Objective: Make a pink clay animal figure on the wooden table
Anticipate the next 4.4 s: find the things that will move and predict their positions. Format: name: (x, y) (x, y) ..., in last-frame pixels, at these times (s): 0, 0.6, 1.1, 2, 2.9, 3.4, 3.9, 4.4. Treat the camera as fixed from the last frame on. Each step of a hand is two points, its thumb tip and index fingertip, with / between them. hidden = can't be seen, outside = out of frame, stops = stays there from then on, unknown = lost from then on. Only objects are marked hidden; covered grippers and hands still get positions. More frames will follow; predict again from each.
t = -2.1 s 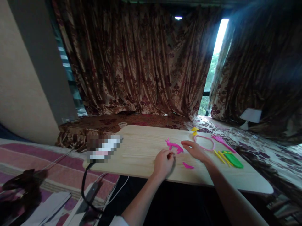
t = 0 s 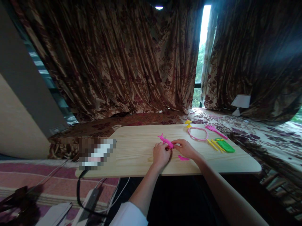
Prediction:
small piece of pink clay: (183, 158) (181, 159) (174, 167) (175, 172) (173, 169) (172, 168) (171, 167) (170, 169)
left hand: (170, 149)/(168, 144) (169, 156)/(169, 151) (173, 170)/(174, 165) (174, 171)/(177, 175) (173, 169)/(178, 172) (174, 170)/(178, 176) (171, 165)/(177, 167) (169, 166)/(172, 175)
right hand: (173, 145)/(171, 142) (184, 160)/(182, 160) (180, 168)/(176, 165) (177, 175)/(172, 172) (177, 172)/(170, 170) (177, 170)/(173, 169) (175, 171)/(172, 169) (174, 171)/(170, 168)

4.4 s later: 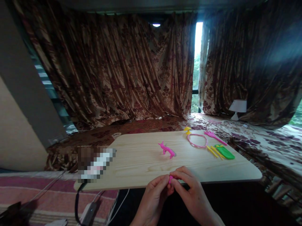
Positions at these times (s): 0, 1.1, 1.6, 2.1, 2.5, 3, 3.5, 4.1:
small piece of pink clay: (170, 179) (164, 180) (172, 179) (170, 180) (175, 180) (175, 179) (174, 182) (171, 181)
left hand: (170, 176)/(172, 185) (164, 174)/(169, 177) (168, 176)/(177, 181) (170, 178)/(176, 183) (172, 178)/(178, 184) (172, 178)/(177, 187) (170, 177)/(176, 191) (167, 175)/(175, 181)
right hand: (174, 181)/(170, 177) (173, 186)/(166, 179) (175, 183)/(170, 185) (174, 183)/(169, 181) (176, 182)/(172, 183) (175, 181)/(171, 182) (172, 185)/(167, 185) (173, 184)/(166, 182)

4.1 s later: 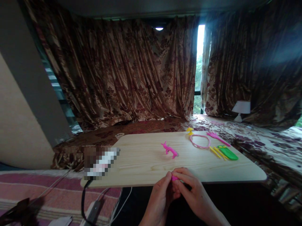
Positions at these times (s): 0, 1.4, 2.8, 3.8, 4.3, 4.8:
left hand: (171, 173)/(178, 179) (173, 178)/(176, 174) (174, 178)/(179, 185) (173, 176)/(178, 179) (173, 176)/(179, 183) (171, 174)/(175, 173)

